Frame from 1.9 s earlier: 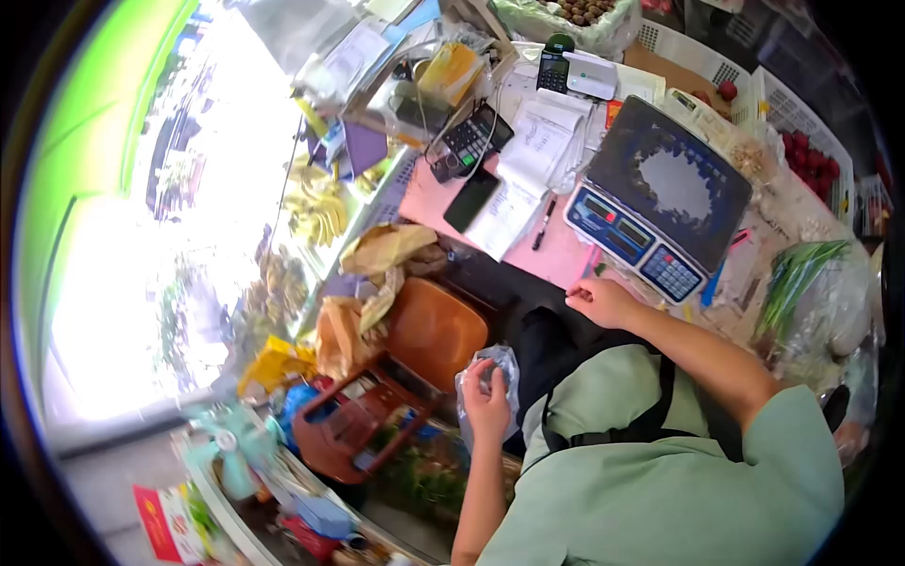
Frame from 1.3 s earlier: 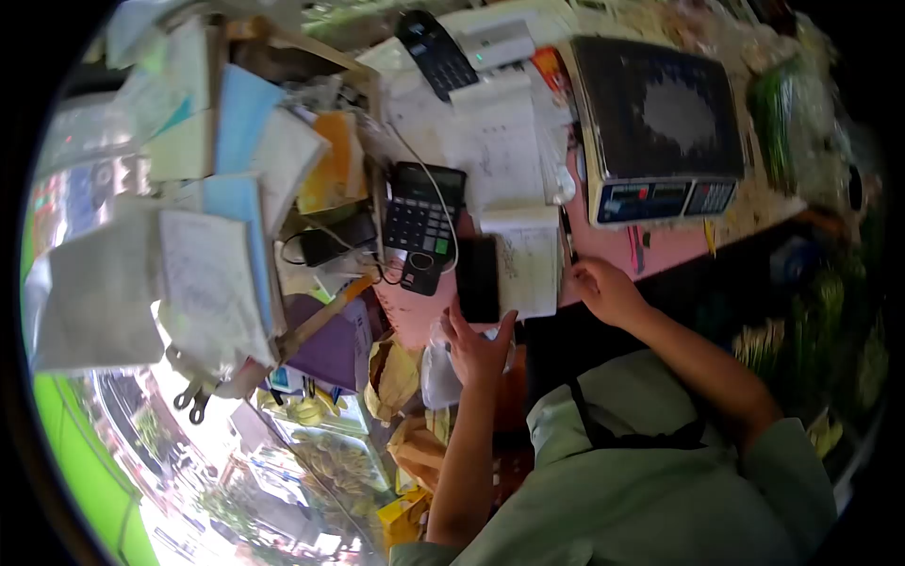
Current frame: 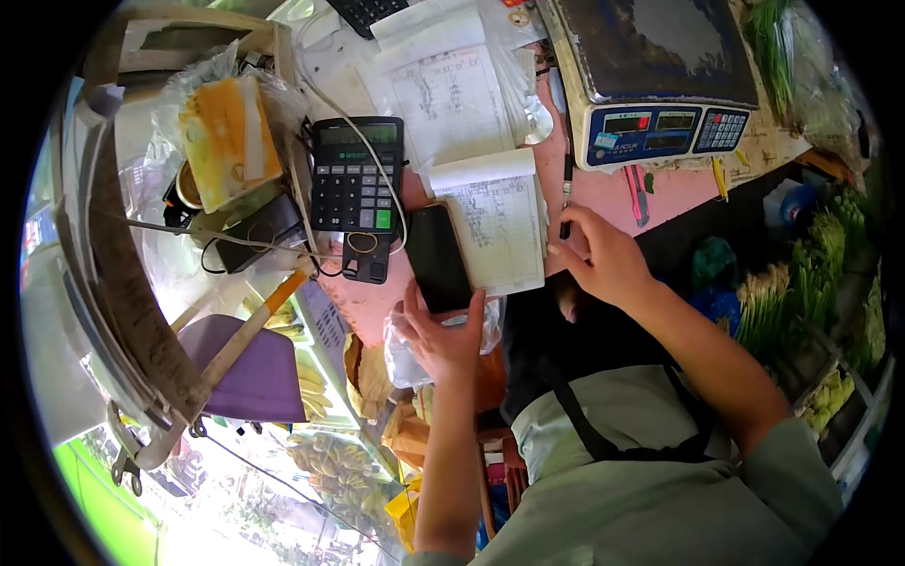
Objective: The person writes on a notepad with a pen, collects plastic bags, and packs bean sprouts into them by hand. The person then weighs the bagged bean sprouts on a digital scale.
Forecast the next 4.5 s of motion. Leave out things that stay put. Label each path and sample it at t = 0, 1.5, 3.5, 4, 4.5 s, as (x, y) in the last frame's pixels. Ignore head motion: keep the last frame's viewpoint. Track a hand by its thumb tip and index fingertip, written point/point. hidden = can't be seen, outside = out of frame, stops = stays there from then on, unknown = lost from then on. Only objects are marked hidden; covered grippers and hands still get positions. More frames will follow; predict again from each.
black pen: (567, 198) (535, 217) hidden hidden hidden
left hand: (472, 297)/(408, 285) (364, 288)/(366, 304) unknown
right hand: (562, 251)/(568, 233) (460, 218)/(493, 230) unknown

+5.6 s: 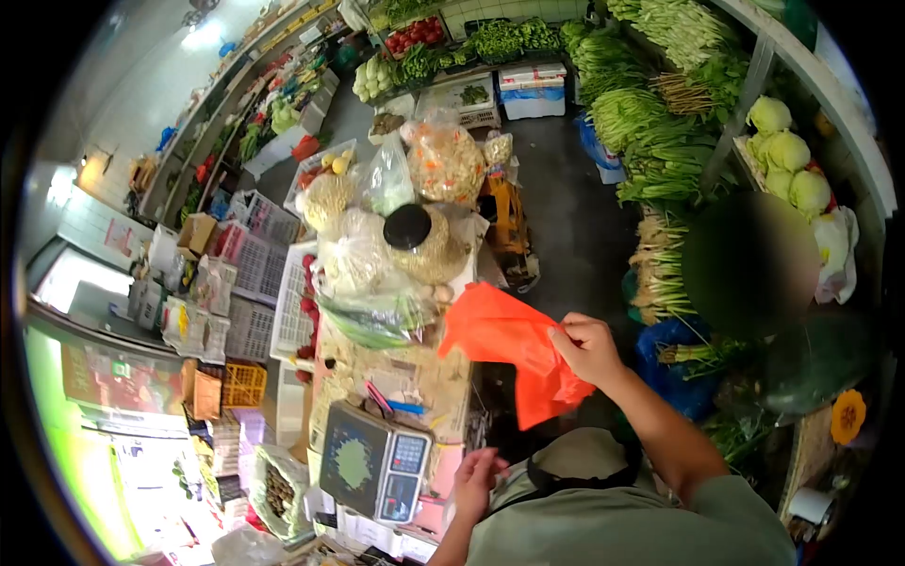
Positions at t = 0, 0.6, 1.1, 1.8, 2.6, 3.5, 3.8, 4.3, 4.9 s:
clear plastic bag: hidden hidden hidden hidden (279, 83) (274, 67) (278, 59) (290, 45) (306, 28)
red plastic bag: (516, 347) (583, 98) (508, 28) (392, 50) (284, 77) (287, 59) (290, 52) (302, 37) (318, 25)
left hand: (488, 454)/(495, 452) (560, 100)/(556, 98) (486, 37)/(484, 40) (373, 63)/(375, 70) (288, 77)/(289, 80) (287, 61)/(289, 61) (290, 52)/(291, 53) (302, 38)/(302, 40) (310, 27)/(312, 27)
right hand: (553, 332)/(566, 346) (573, 77)/(563, 63) (519, 12)/(513, 17) (393, 35)/(391, 39) (283, 74)/(287, 73) (288, 57)/(288, 57) (293, 49)/(293, 49) (303, 34)/(304, 35) (327, 24)/(328, 22)

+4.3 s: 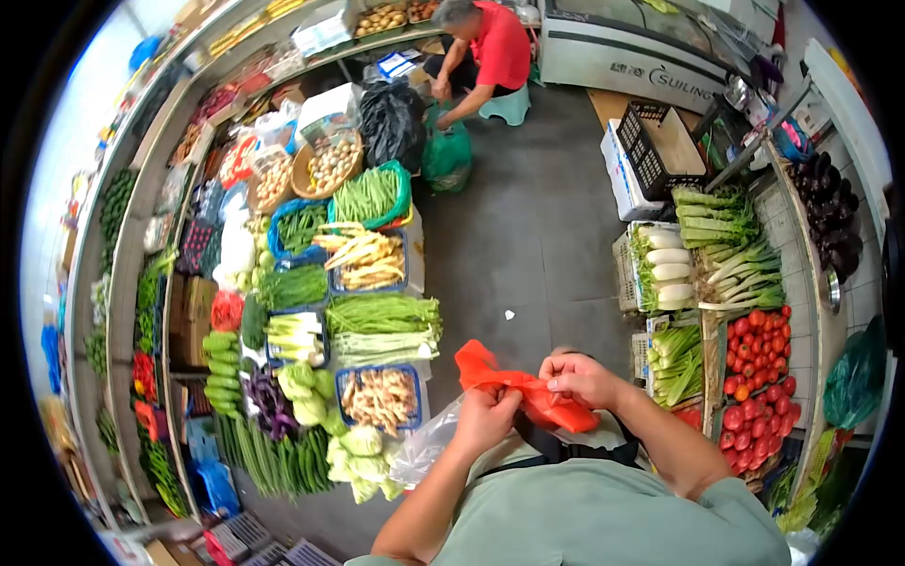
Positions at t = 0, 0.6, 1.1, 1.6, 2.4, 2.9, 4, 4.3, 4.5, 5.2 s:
clear plastic bag: (424, 446) (421, 127) (370, 128) (359, 166) (372, 106) (371, 129) (358, 121) stops
red plastic bag: (520, 389) (487, 123) (396, 86) (392, 106) (393, 95) (402, 104) (393, 98) stops
large black plastic bag: (393, 125) (393, 125) (393, 125) (393, 125) (396, 119) (389, 105) (385, 93) stops
left hand: (515, 388)/(516, 403) (447, 120)/(453, 120) (365, 122)/(367, 120) (368, 153)/(368, 158) (396, 93)/(391, 100) (393, 101)/(389, 106) (383, 104)/(378, 108) stops
right hand: (546, 385)/(547, 389) (525, 124)/(520, 110) (432, 55)/(426, 55) (405, 67)/(411, 70) (407, 99)/(407, 100) (388, 88)/(385, 88) (352, 79)/(352, 82) (387, 93)/(376, 93) (391, 104)/(375, 107) (384, 86)/(378, 88)

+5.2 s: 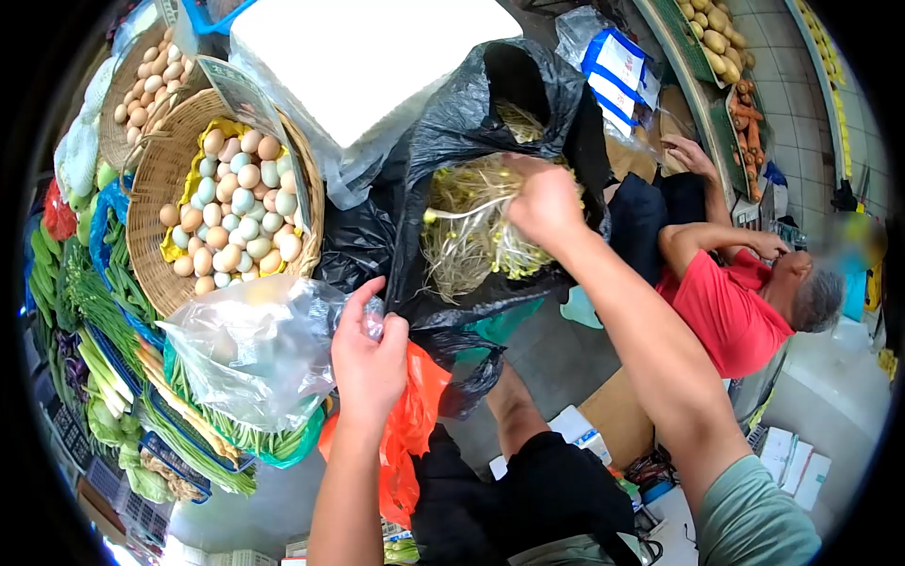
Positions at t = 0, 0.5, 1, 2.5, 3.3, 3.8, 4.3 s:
clear plastic bag: (254, 351) (268, 339) (268, 332) hidden hidden outside (281, 478)
red plastic bag: (400, 424) (425, 424) (420, 417) (119, 331) (281, 408) (388, 478) (356, 335)
large black plastic bag: (481, 212) (475, 185) (464, 194) (473, 193) stops
handful of bean sprouts: (488, 212) (486, 213) (479, 201) (658, 249) (792, 333) hidden (389, 388)
left hand: (393, 320)/(383, 288) (411, 302)/(393, 272) (405, 301)/(392, 271) unknown
right hand: (514, 189)/(503, 156) (490, 240)/(456, 206) (479, 219)/(470, 159) (679, 293)/(698, 225) (837, 387)/(840, 332) unknown

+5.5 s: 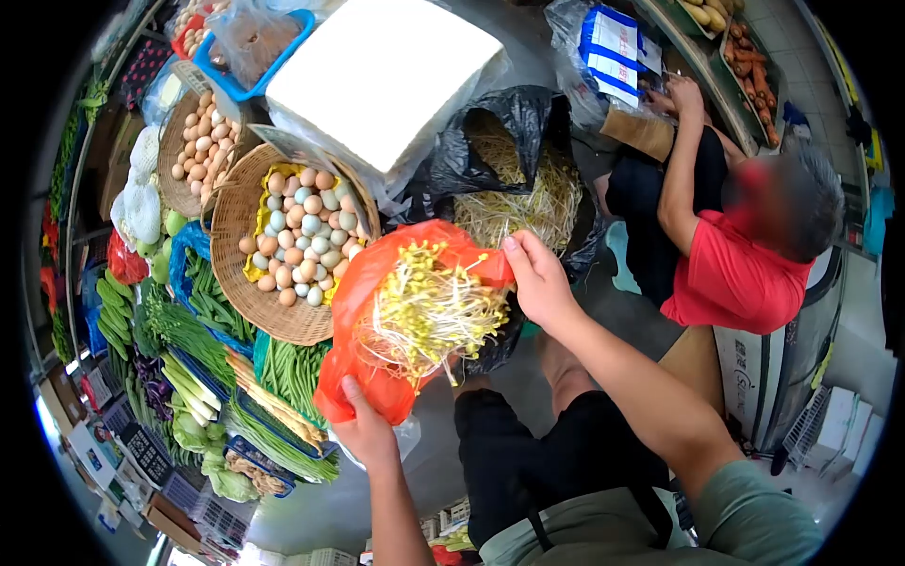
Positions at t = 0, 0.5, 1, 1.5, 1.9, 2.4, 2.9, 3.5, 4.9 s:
clear plastic bag: (396, 436) (366, 444) (331, 452) (319, 424) (325, 423) (330, 437) (333, 466) (318, 488) (306, 488)
red plastic bag: (407, 323) (432, 370) (443, 359) (421, 354) (423, 352) (430, 352) (422, 362) (402, 390) (378, 402)
handful of bean sprouts: (428, 311) (446, 347) (458, 344) (439, 326) (435, 326) (443, 327) (434, 340) (403, 378) hidden
handful of bean sprouts: hidden hidden hidden hidden hidden (498, 191) (523, 237) (638, 341) (422, 349)
left hand: (348, 378)/(339, 364) (320, 445)/(316, 423) (326, 461)/(338, 449) (360, 434)/(348, 418) (373, 432)/(360, 422) (379, 434)/(359, 415) (390, 432)/(364, 409) (378, 441)/(371, 427) (351, 471)/(347, 442)
right hand: (503, 244)/(501, 257) (517, 276)/(517, 284) (517, 227)/(526, 225) (497, 236)/(465, 177) (467, 164)/(462, 154) (513, 165)/(500, 148) (535, 222)/(519, 184) (708, 301)/(690, 274) (386, 413)/(374, 394)

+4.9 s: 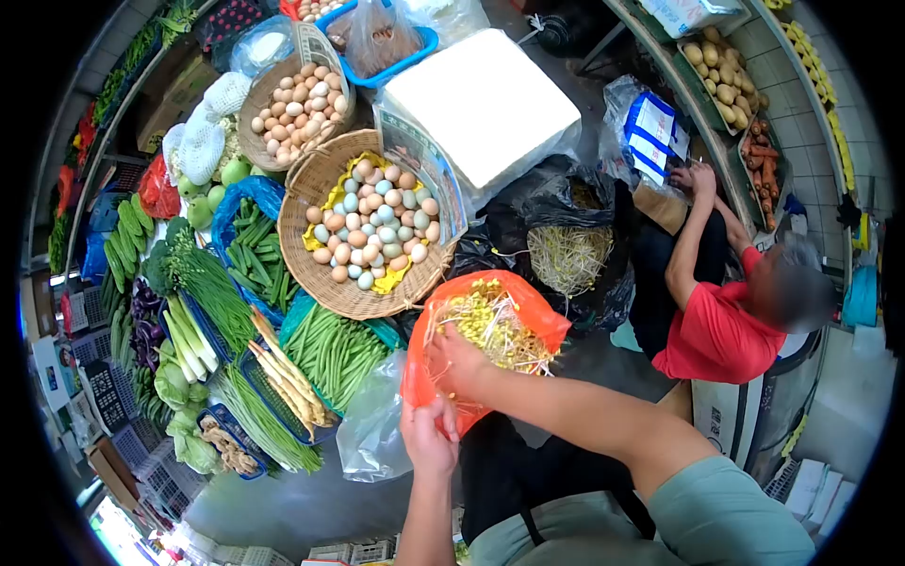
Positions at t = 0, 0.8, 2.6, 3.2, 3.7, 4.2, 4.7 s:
clear plastic bag: (375, 422) outside hidden outside hidden hidden hidden
red plastic bag: (481, 340) outside hidden outside outside outside outside
left hand: (434, 404)/(435, 377) outside unknown
right hand: (442, 377)/(432, 360) (680, 513)/(673, 516) unknown

